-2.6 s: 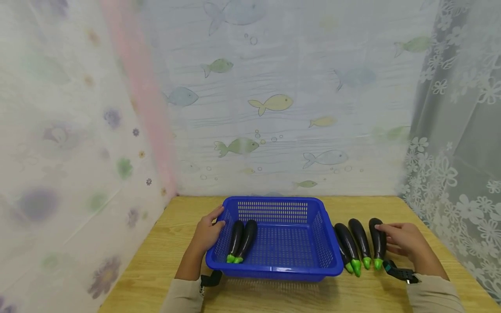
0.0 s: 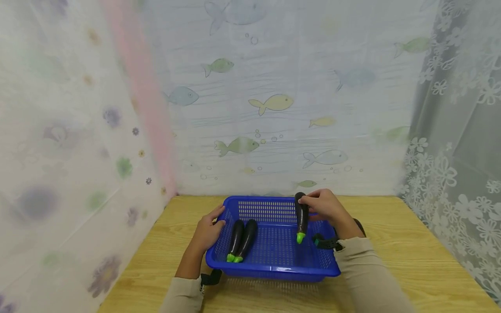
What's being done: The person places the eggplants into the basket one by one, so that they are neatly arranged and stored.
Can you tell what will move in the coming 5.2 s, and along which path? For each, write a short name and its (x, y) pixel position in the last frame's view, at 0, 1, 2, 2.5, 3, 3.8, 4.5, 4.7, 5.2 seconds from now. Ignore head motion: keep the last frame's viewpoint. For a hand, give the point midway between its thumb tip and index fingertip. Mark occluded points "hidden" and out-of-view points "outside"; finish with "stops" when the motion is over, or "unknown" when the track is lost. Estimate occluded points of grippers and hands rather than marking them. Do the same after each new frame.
dark purple toy eggplant with green stem: (302, 216) (285, 227) (274, 237) (268, 240) (263, 239) stops
right hand: (299, 200) (283, 212) (275, 221) (271, 222) (265, 224) (264, 223) (266, 218) (266, 216) (274, 207)

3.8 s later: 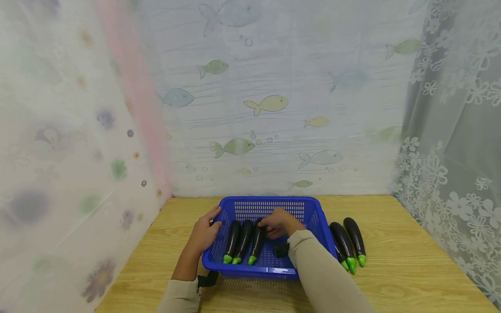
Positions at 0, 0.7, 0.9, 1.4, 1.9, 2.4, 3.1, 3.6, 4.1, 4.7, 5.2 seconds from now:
right hand: (261, 224) (263, 219) (263, 217) (270, 207) (290, 202) (309, 201) (332, 206) (346, 210) (353, 217) (352, 222) (352, 222)

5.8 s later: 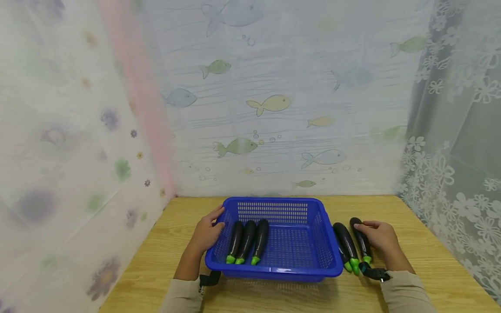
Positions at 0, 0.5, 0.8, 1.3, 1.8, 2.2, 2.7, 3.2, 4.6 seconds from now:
dark purple toy eggplant with green stem: (362, 239) (363, 233) (363, 228) (358, 217) (348, 211) (336, 209) (323, 208) (308, 213) (286, 230)
right hand: (358, 223) (360, 217) (362, 210) (356, 198) (346, 192) (334, 188) (320, 189) (304, 195) (282, 214)

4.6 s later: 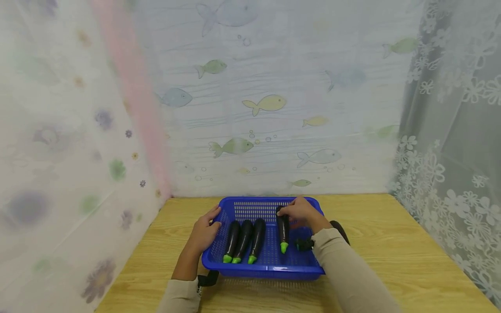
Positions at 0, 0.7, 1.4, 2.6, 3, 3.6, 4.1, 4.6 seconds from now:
dark purple toy eggplant with green stem: (283, 229) (277, 237) (269, 241) stops
right hand: (278, 213) (274, 220) (270, 225) (271, 224) (271, 223) (274, 218) (278, 207) (292, 203)

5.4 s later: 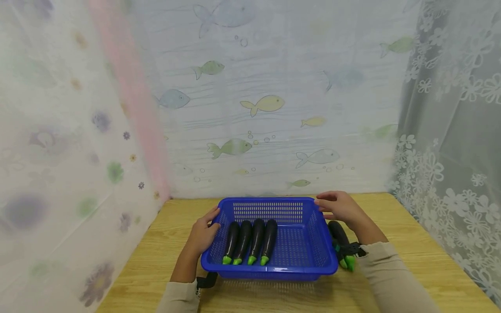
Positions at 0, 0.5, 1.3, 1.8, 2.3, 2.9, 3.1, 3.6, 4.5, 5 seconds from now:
dark purple toy eggplant with green stem: (341, 240) (341, 240) (341, 240) (341, 240) (341, 241) (341, 240) (342, 238) (344, 230) (335, 211) (326, 204)
right hand: (313, 199) (324, 207) (339, 218) (338, 222) (337, 226) (337, 225) (337, 222) (340, 211) (334, 188) (326, 180)

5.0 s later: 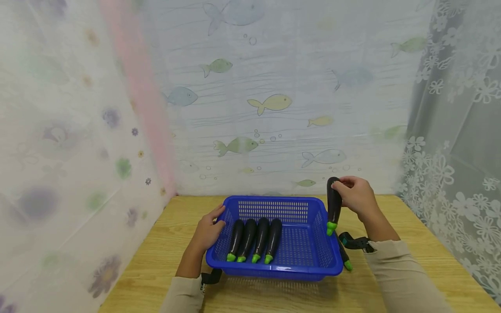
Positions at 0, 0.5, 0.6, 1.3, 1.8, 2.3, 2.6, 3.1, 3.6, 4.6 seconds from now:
dark purple toy eggplant with green stem: (334, 204) (314, 211) (309, 213) (296, 224) (293, 232) (290, 237) stops
right hand: (332, 181) (311, 189) (306, 191) (292, 208) (291, 213) (287, 219) (287, 220) (288, 222) (289, 222) (289, 217)

